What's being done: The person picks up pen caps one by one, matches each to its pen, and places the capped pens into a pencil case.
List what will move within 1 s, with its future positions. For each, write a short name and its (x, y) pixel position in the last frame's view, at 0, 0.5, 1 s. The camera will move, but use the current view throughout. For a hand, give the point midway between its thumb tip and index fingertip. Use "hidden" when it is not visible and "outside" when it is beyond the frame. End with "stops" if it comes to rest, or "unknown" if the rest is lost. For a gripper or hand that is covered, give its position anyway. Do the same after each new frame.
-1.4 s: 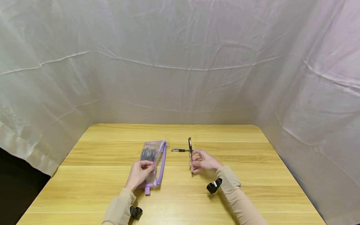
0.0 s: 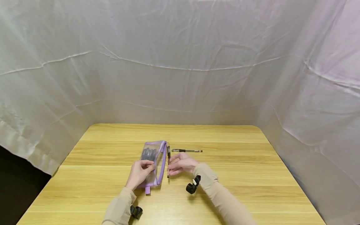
black and clear capped pen: (169, 162) (157, 166) hidden

